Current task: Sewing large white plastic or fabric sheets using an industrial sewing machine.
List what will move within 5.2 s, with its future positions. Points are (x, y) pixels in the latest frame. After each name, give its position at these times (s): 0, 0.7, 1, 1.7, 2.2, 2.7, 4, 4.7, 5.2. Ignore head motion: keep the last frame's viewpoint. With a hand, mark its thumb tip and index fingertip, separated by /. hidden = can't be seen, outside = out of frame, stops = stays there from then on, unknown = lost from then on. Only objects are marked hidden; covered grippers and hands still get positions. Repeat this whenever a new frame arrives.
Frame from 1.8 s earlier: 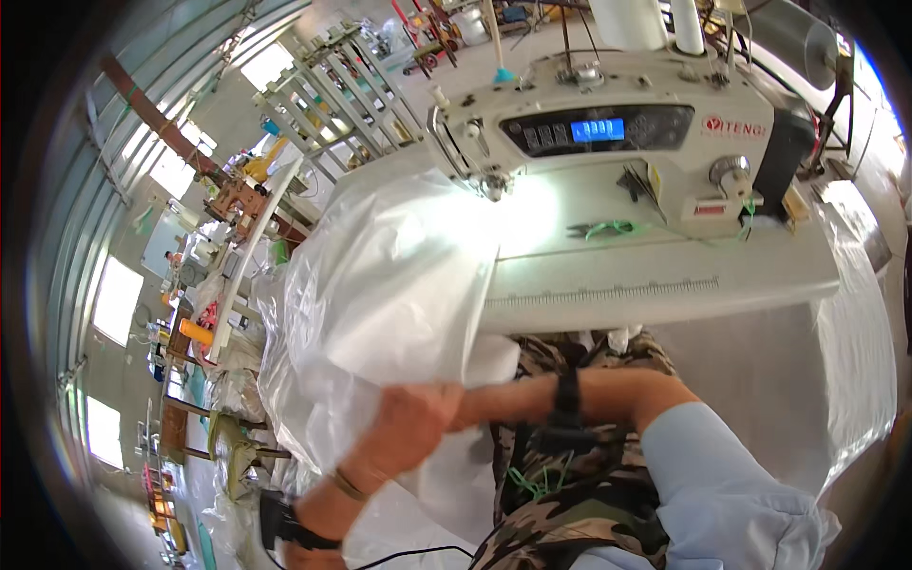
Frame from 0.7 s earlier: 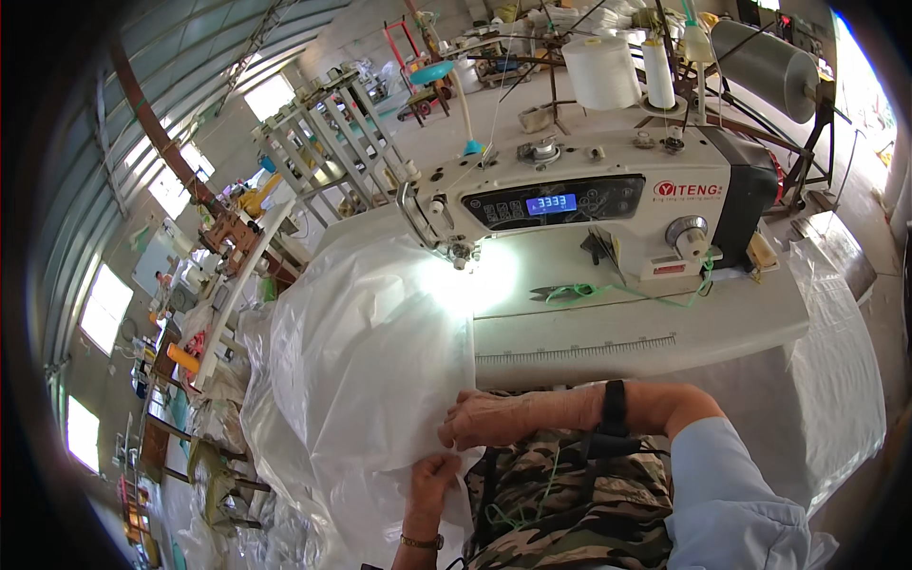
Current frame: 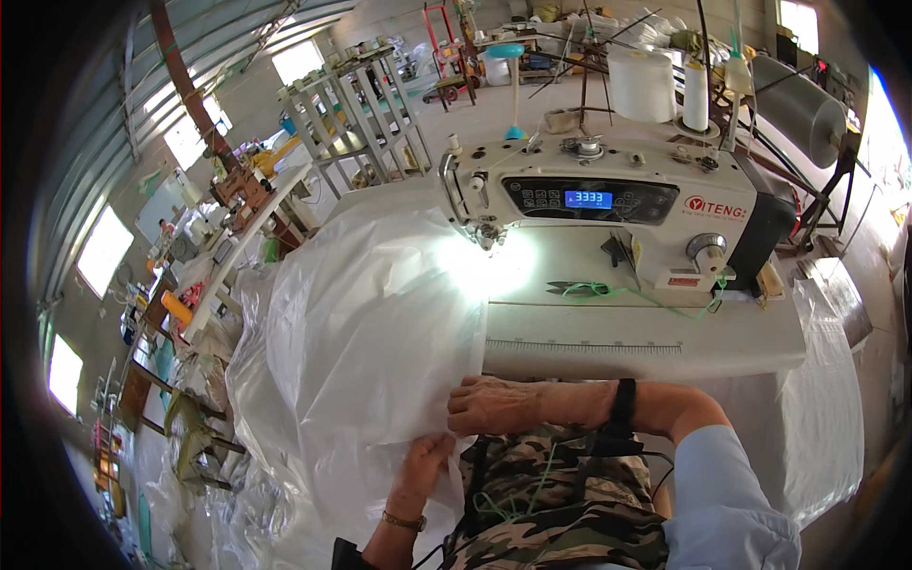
large white plastic sack with clear liner: (378, 335) (374, 363) (372, 366) (374, 372) (395, 341) (391, 321) (395, 305) (387, 309) (410, 346)
left hand: (450, 437)/(458, 447) (456, 440)/(444, 411) (455, 444)/(450, 414) (453, 435)/(455, 419) (463, 437)/(472, 425) (462, 384)/(468, 373) (479, 313)/(476, 314) (476, 282)/(467, 290) (421, 318)/(429, 307)
right hand: (467, 431)/(465, 427) (473, 431)/(469, 427) (465, 413)/(475, 394) (479, 358)/(485, 332) (476, 316)/(489, 286) (472, 325)/(488, 290) (497, 299)/(492, 291) (487, 300)/(483, 289) (489, 300)/(493, 281)

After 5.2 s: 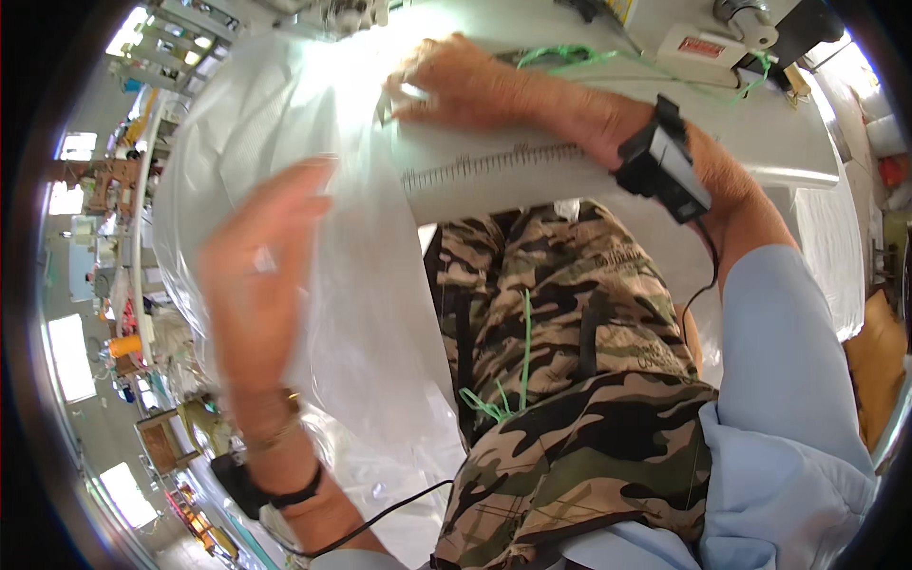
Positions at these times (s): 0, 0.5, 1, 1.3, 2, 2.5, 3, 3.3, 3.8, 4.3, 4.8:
large white plastic sack with clear liner: (314, 235) (313, 248) (301, 231) (306, 276) (286, 301) (299, 316) (339, 321) (344, 285) (342, 304) (358, 263) (318, 286)
left hand: (286, 208)/(297, 179) (172, 218)/(167, 210) (219, 262)/(219, 267) (260, 392)/(260, 394) (371, 328)/(350, 300) (251, 305)/(236, 264) (446, 306)/(444, 299) (317, 352)/(299, 346) (375, 349)/(357, 330) (407, 309)/(396, 292) (343, 376)/(332, 349)
right hand: (396, 119)/(395, 90) (411, 95)/(399, 72) (397, 113)/(398, 106) (423, 78)/(420, 74) (402, 298)/(382, 270) (466, 371)/(443, 365) (557, 424)/(525, 430) (556, 424)/(533, 423) (558, 453)/(539, 438) (601, 443)/(595, 423) (553, 377)/(533, 371)

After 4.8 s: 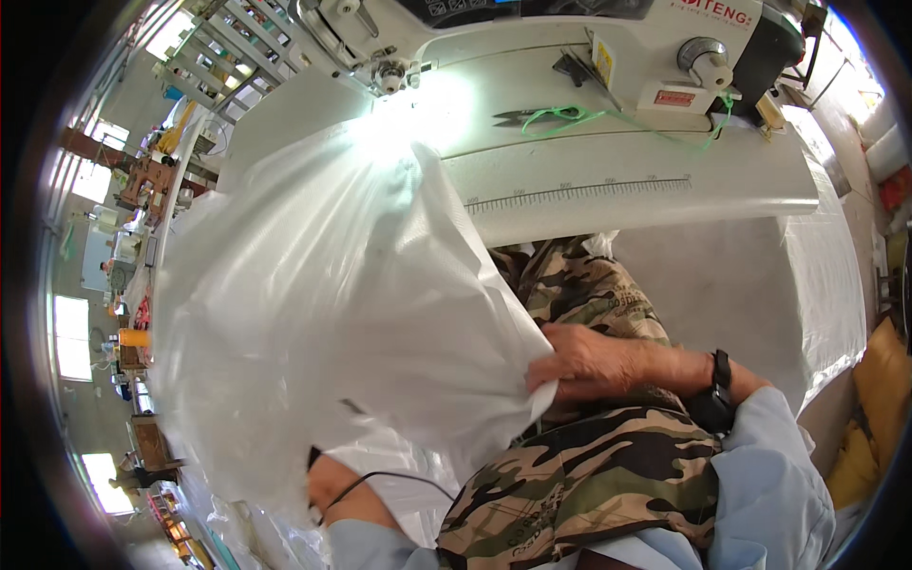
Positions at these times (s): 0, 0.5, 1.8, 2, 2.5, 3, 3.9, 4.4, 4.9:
large white plastic sack with clear liner: (342, 299) (300, 325) (329, 331) (346, 352) (347, 372) (312, 424) (303, 437) (325, 384) (344, 386)
left hand: (352, 388)/(346, 363) (296, 383)/(287, 370) (435, 417)/(428, 396) (448, 432)/(441, 419) (281, 533)/(280, 528) (214, 529)/(208, 515) (386, 477)/(372, 451) (277, 567)/(271, 565) (461, 536)/(447, 529)
right hand: (545, 396)/(527, 389) (507, 390)/(490, 380) (471, 366)/(476, 353) (464, 347)/(472, 339) (443, 303)/(443, 302) (404, 387)/(362, 337) (335, 377)/(319, 390) (333, 313)/(321, 313) (414, 395)/(395, 395)

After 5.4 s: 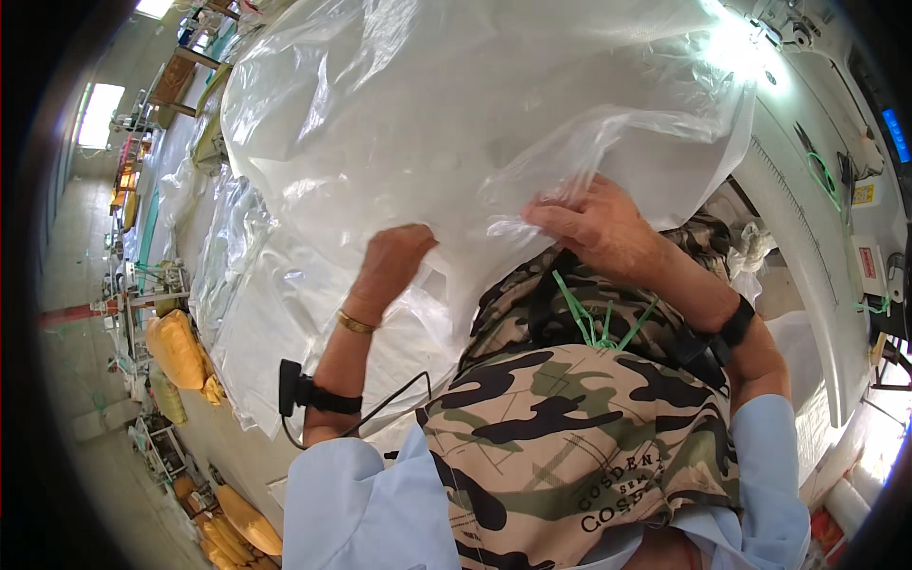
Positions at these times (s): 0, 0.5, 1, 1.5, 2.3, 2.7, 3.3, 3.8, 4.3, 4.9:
large white plastic sack with clear liner: (470, 135) (470, 152) (464, 153) (492, 80) (493, 78) (486, 60) outside (387, 5) (483, 95) (581, 74)
left hand: (428, 239)/(426, 232) (212, 292)/(213, 294) (196, 247)/(193, 247) (454, 132)/(471, 118) (412, 93)/(413, 61) (299, 3)/outside unknown
right hand: (551, 229)/(531, 214) (682, 211)/(663, 197) (704, 291)/(703, 259) (602, 174)/(594, 155) (554, 41)/(560, 45) outside outside outside (510, 48)/(478, 62) (480, 198)/(502, 178)

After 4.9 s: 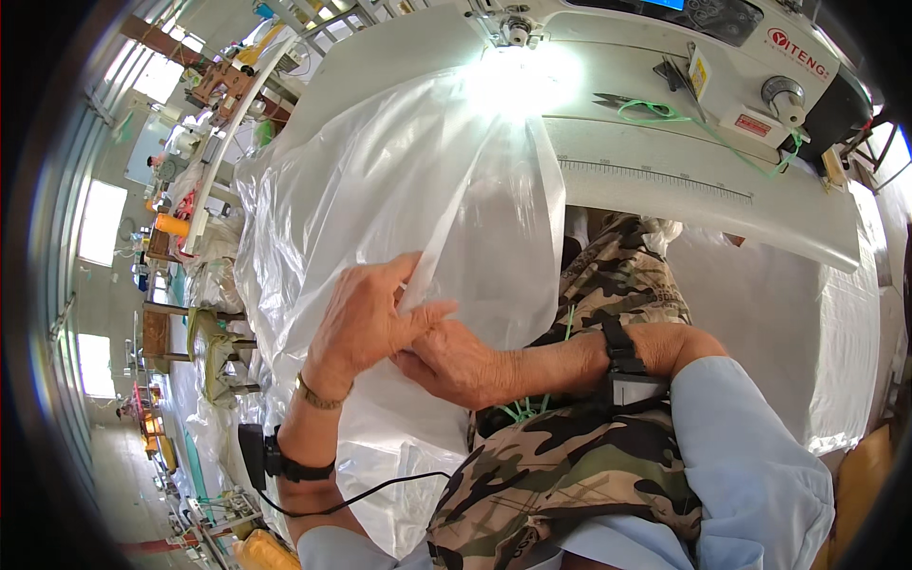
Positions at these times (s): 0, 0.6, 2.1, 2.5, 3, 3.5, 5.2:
large white plastic sack with clear liner: (399, 242) (411, 245) (415, 233) (424, 220) (418, 208) (417, 211) (371, 205)
left hand: (432, 300)/(417, 275) (470, 286)/(461, 292) (472, 274)/(472, 279) (459, 267)/(465, 275) (465, 248)/(460, 261) (471, 245)/(476, 250) (447, 262)/(445, 267)
right hand: (393, 368)/(402, 344) (536, 283)/(543, 260) (479, 326)/(488, 313) (480, 332)/(472, 319) (537, 294)/(535, 279) (521, 291)/(540, 283) (490, 216)/(496, 206)

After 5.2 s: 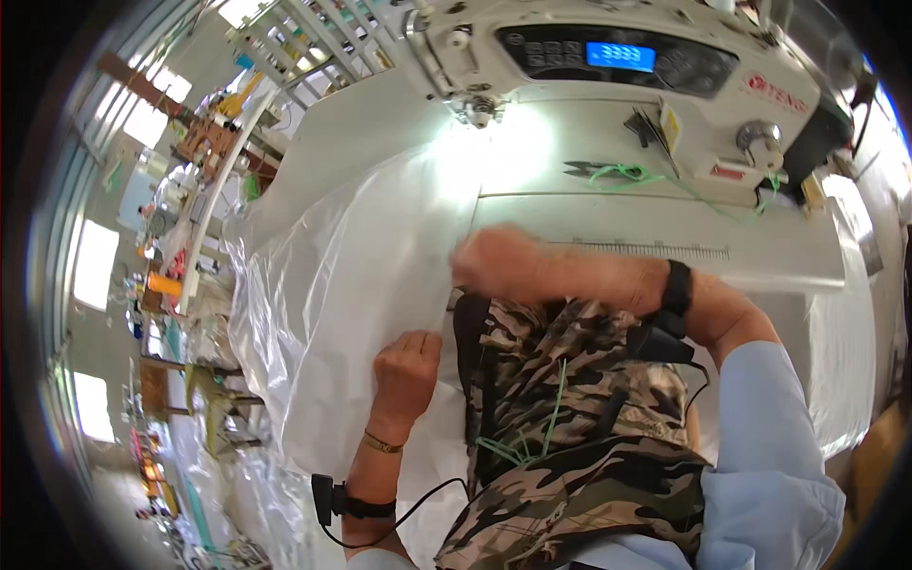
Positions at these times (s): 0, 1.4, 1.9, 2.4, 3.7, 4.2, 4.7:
large white plastic sack with clear liner: (356, 292) (367, 311) (368, 312) (369, 311) stops
left hand: (433, 344)/(432, 350) (440, 342)/(437, 335) (445, 364)/(450, 325) (469, 338)/(455, 322) (504, 339)/(509, 318) (499, 338)/(503, 317) (489, 326)/(492, 307)
right hand: (471, 293)/(477, 281) (496, 169)/(490, 171) (480, 166)/(482, 163) (491, 170)/(490, 168) (495, 177)/(504, 150) (489, 192)/(501, 163) (490, 189)/(501, 169)

